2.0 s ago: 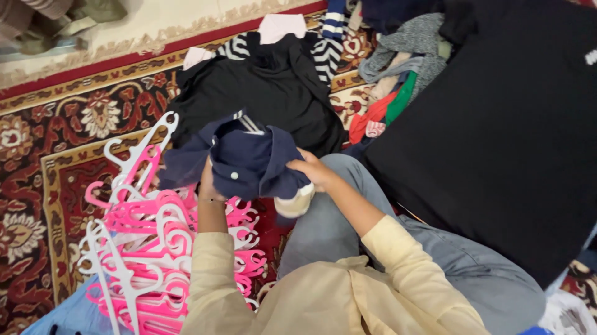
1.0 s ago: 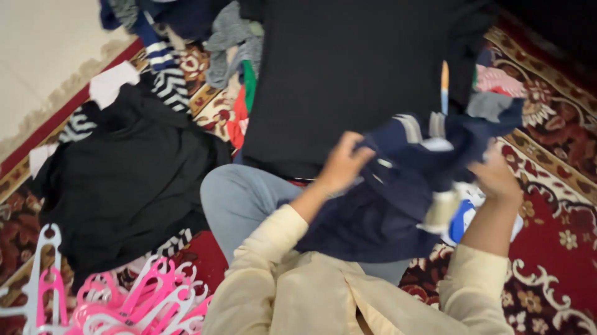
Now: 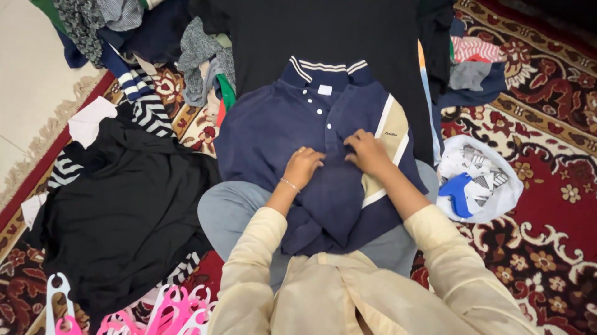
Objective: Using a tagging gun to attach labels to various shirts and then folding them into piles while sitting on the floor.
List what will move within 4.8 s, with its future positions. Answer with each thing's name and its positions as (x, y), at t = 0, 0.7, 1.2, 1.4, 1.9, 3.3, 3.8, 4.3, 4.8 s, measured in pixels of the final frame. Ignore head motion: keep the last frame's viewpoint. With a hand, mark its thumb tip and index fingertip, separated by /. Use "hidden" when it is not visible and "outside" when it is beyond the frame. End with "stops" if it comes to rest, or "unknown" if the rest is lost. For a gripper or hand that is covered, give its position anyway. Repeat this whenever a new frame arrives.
left hand: (323, 167)/(325, 159) (305, 134)/(311, 137) (327, 148)/(326, 141) (328, 148)/(329, 141) (326, 148)/(327, 147) (321, 123)/(324, 119) (322, 109)/(324, 108) (320, 105)/(320, 103) (323, 106)/(319, 104)
right hand: (346, 161)/(347, 146) (318, 146)/(327, 149) (330, 147)/(334, 146) (333, 147)/(336, 144) (332, 150)/(339, 143) (333, 102)/(333, 101) (337, 101)/(336, 102) (334, 98)/(333, 94) (336, 104)/(331, 99)

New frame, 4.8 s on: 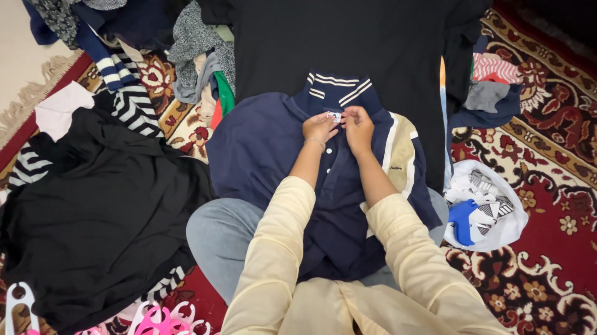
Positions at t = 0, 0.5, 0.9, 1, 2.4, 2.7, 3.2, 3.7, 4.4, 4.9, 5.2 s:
navy polo shirt with beige stripe: (326, 177) (326, 177) (326, 176) (326, 176) (327, 173) (327, 172) (327, 171) (321, 176) (330, 164) (336, 158) (352, 162)
blue tagging gun: (462, 219) (462, 219) (462, 219) (462, 219) (462, 219) (462, 219) (462, 219) (462, 219) (478, 214) (510, 228) (523, 241)
left hand: (332, 117)/(328, 113) (333, 117)/(329, 113) (330, 116)/(328, 113) (328, 115)/(328, 112) (330, 118)/(323, 111) (327, 113)/(322, 102) (328, 104)/(330, 112) (327, 112)/(315, 110) (327, 109)/(315, 104) (327, 107)/(321, 104) (364, 94)/(361, 89)
right hand: (348, 118)/(343, 112) (340, 117)/(341, 115) (355, 109)/(355, 107) (353, 112)/(351, 109) (336, 114)/(336, 111) (349, 109)/(350, 104) (360, 108)/(362, 102) (465, 118)/(472, 110) (454, 222)/(475, 214) (480, 231)/(495, 224) (493, 233)/(500, 232)

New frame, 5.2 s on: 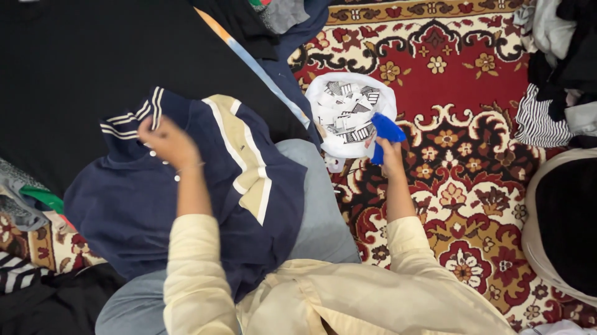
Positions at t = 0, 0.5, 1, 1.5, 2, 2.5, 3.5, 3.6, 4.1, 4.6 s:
navy polo shirt with beige stripe: (187, 191) (187, 191) (187, 191) (187, 191) (187, 191) (187, 191) (215, 213) (214, 216) (207, 215) (208, 215)
blue tagging gun: (385, 133) (383, 146) (382, 152) (378, 149) (377, 145) (331, 103) (194, 155) (194, 156) (199, 162) (200, 163)
black and white paper tag: hidden hidden (354, 124) (358, 126) (360, 135) (308, 113) (185, 167) (184, 168) (192, 173) (194, 175)
left hand: (167, 118)/(160, 117) (353, 113)/(354, 108) (353, 131)/(352, 125) (358, 125)/(362, 115) (360, 127)/(361, 114) (298, 89)/(292, 70) (177, 153)/(177, 153) (178, 157)/(176, 156) (174, 162)/(168, 157) (174, 162)/(168, 156)
right hand: (374, 135)/(381, 127) (365, 142)/(373, 143) (369, 152)/(372, 149) (365, 152)/(371, 143) (364, 148)/(370, 140) (321, 117)/(323, 102) (189, 164)/(191, 154) (188, 167)/(189, 156) (199, 172)/(198, 163) (200, 171)/(199, 164)

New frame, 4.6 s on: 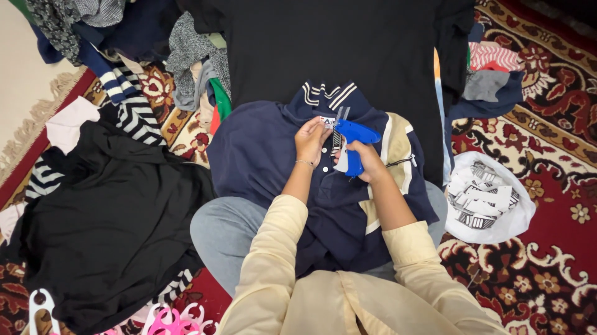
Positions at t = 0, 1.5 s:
right hand: (346, 144)/(343, 139) (334, 143)/(341, 136)

